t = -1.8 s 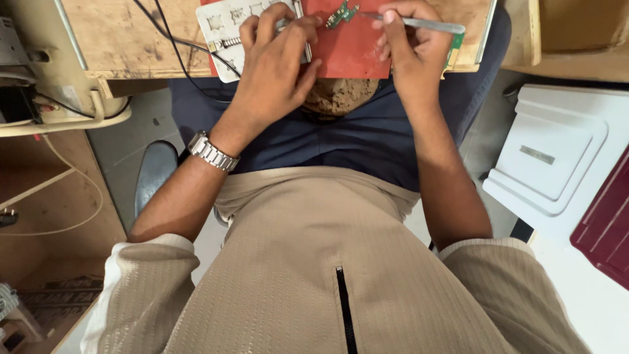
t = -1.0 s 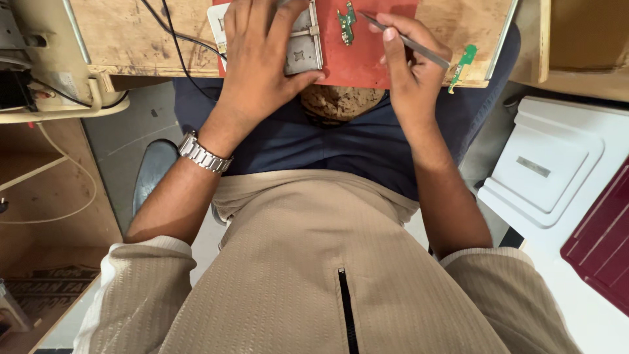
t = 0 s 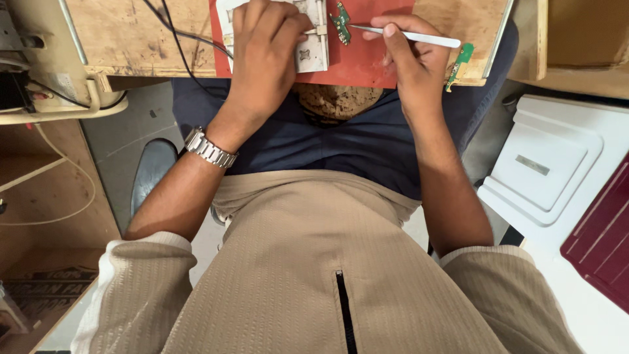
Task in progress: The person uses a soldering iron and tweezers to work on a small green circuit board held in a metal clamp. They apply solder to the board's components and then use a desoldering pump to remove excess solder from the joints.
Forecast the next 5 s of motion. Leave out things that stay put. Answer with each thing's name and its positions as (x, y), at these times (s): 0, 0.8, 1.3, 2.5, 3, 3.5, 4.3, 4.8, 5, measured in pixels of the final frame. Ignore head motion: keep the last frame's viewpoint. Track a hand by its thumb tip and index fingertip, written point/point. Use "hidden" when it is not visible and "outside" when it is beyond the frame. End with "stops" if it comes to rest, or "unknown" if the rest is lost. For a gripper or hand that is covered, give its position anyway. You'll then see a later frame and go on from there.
metal circuit board clamp: (274, 34) (270, 34) (271, 36) (264, 17) (264, 17) (264, 17) (264, 17) (274, 60) (277, 73)
small green circuit board: (341, 24) (336, 29) (333, 31) (314, 60) stops
metal tweezers: (405, 35) (399, 36) (391, 38) (415, 20) (410, 12) stops
blue soldering iron: hidden hidden hidden hidden hidden hidden (396, 58) (369, 94) (374, 97)
left hand: (296, 38)/(306, 26) (285, 41)/(305, 30) (287, 43)/(305, 36) outside unknown
right hand: (388, 28)/(377, 21) (384, 26)/(374, 18) (375, 32)/(366, 20) (414, 21)/outside (423, 31)/outside (443, 10)/outside (404, 68)/(416, 57) (377, 98)/(388, 100) (381, 102)/(392, 98)

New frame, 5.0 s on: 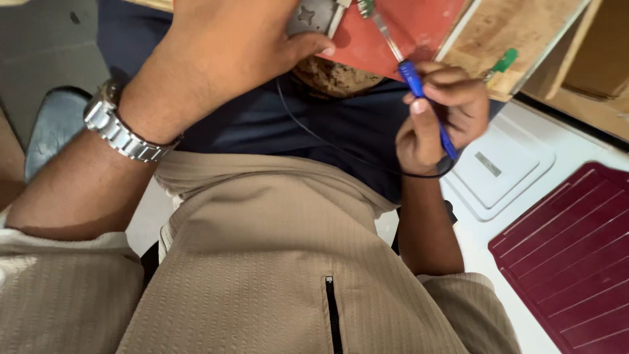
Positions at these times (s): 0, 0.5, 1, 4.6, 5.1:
metal circuit board clamp: (313, 15) (322, 14) hidden hidden (332, 38)
blue soldering iron: (415, 83) (429, 79) (428, 79) (485, 47) (482, 46)
left hand: (327, 47)/outside (328, 46)/(293, 11) unknown
right hand: (424, 92)/(437, 91) (452, 89)/(459, 89) (450, 85)/(455, 88) (496, 34)/(489, 37) (489, 29)/(481, 33)

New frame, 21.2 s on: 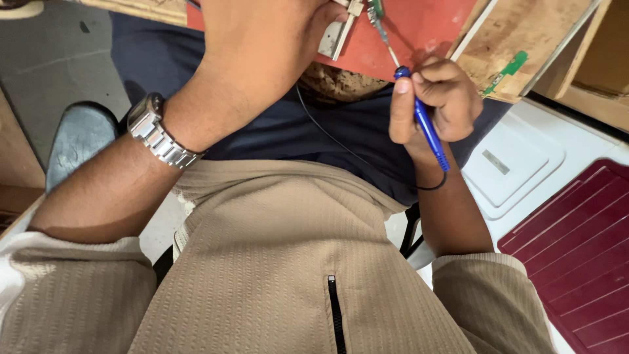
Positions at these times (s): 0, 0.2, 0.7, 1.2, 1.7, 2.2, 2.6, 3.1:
blue soldering iron: (408, 87) (404, 92) (402, 91) (404, 93) (447, 84) (446, 80) stops
left hand: (333, 12)/(324, 7) (332, 13)/(328, 4) (334, 9)/(329, 1) (333, 10)/outside stops
right hand: (406, 74)/(421, 88) (398, 74)/(413, 91) (395, 73)/(408, 91) (396, 75)/(409, 93) (442, 66)/(458, 80) (442, 58)/(455, 72) (439, 58)/(451, 72) (436, 59)/(450, 72)

